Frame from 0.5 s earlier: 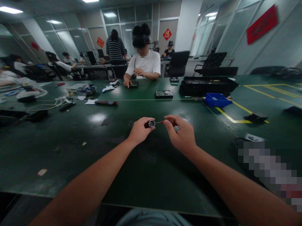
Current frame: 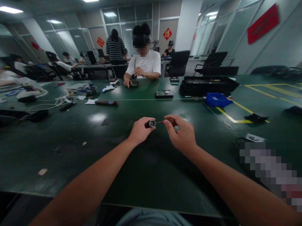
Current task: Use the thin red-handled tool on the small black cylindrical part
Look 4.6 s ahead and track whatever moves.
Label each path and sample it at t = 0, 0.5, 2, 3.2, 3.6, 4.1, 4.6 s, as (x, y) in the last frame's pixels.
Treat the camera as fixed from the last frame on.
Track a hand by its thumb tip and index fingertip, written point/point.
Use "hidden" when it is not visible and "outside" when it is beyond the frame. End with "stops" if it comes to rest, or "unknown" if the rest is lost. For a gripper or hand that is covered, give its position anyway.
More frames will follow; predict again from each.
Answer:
right hand: (165, 121)/(164, 118) (162, 124)/(163, 122) (171, 117)/(168, 117) (163, 125)/(161, 123) (169, 118)/(167, 118) (178, 111)/(174, 114) (166, 119)/(165, 120)

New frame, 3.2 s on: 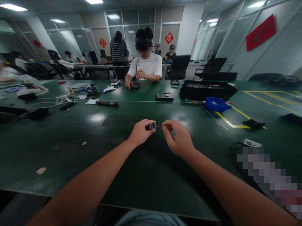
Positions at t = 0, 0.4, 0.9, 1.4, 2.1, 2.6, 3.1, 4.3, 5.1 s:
thin red-handled screwdriver: (166, 126) (167, 124) (172, 121) (167, 124) (167, 128) (167, 125) stops
right hand: (164, 128)/(162, 126) (170, 120)/(168, 120) (179, 114)/(175, 117) (167, 122)/(166, 123) (163, 127)/(164, 125) (167, 124)/(165, 122) (173, 120)/(170, 121) (163, 124)/(170, 130) (169, 122)/(166, 122)

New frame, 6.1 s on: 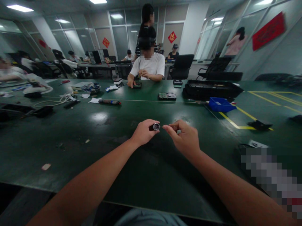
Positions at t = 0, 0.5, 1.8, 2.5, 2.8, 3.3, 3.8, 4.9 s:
right hand: (164, 126)/(170, 129) (167, 127)/(164, 123) (177, 118)/(173, 119) (165, 125)/(172, 133) (165, 128)/(164, 126) (172, 121)/(169, 121) (178, 117)/(174, 119) (161, 131)/(168, 134)

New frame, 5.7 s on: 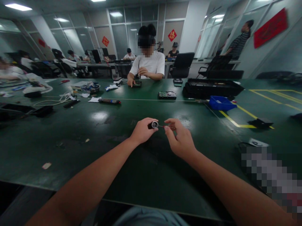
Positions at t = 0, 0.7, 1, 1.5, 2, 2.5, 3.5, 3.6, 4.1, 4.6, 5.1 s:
thin red-handled screwdriver: (168, 127) (172, 122) (171, 123) (170, 127) (169, 125) (173, 121) (169, 125) (169, 126) (172, 121) (171, 122) (169, 126)
right hand: (166, 127)/(164, 123) (176, 117)/(173, 120) (173, 119)/(171, 123) (165, 123)/(169, 128) (168, 124)/(168, 121) (179, 115)/(176, 117) (167, 126)/(166, 123) (166, 126)/(165, 126) (176, 115)/(173, 119) (175, 118)/(173, 119) (164, 124)/(170, 129)

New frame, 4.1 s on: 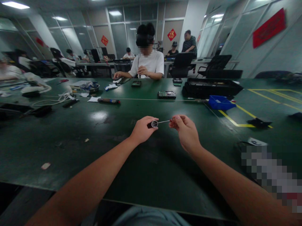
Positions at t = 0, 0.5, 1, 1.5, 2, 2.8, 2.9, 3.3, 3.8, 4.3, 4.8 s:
thin red-handled screwdriver: (171, 121) (171, 121) (169, 125) (169, 124) (173, 121) (170, 121) (169, 123) (168, 126) (174, 120) (170, 121) (170, 123)
right hand: (176, 115)/(173, 118) (174, 118)/(172, 118) (164, 124)/(170, 128) (168, 123)/(167, 120) (179, 115)/(175, 119) (172, 118)/(170, 119) (168, 121)/(169, 123) (168, 123)/(165, 125) (181, 113)/(177, 117) (174, 117)/(172, 118) (171, 120)/(169, 120)

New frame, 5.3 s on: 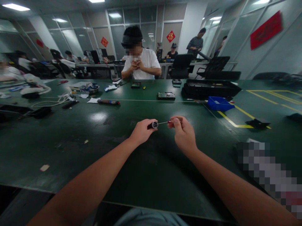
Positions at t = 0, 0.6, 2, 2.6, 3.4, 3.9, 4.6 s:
thin red-handled screwdriver: (170, 122) (171, 122) (178, 126) (162, 137) (167, 129) (171, 124) (169, 123)
left hand: (156, 129)/(159, 122) (155, 128)/(158, 121) (155, 129)/(158, 121) (155, 129)/(157, 121) (162, 134)/(165, 127) (159, 131)/(160, 123) (156, 128)/(156, 120)
right hand: (175, 117)/(171, 119) (174, 118)/(171, 119) (171, 120)/(172, 122) (158, 140)/(158, 141) (162, 129)/(160, 127) (168, 125)/(163, 121) (169, 123)/(168, 119)

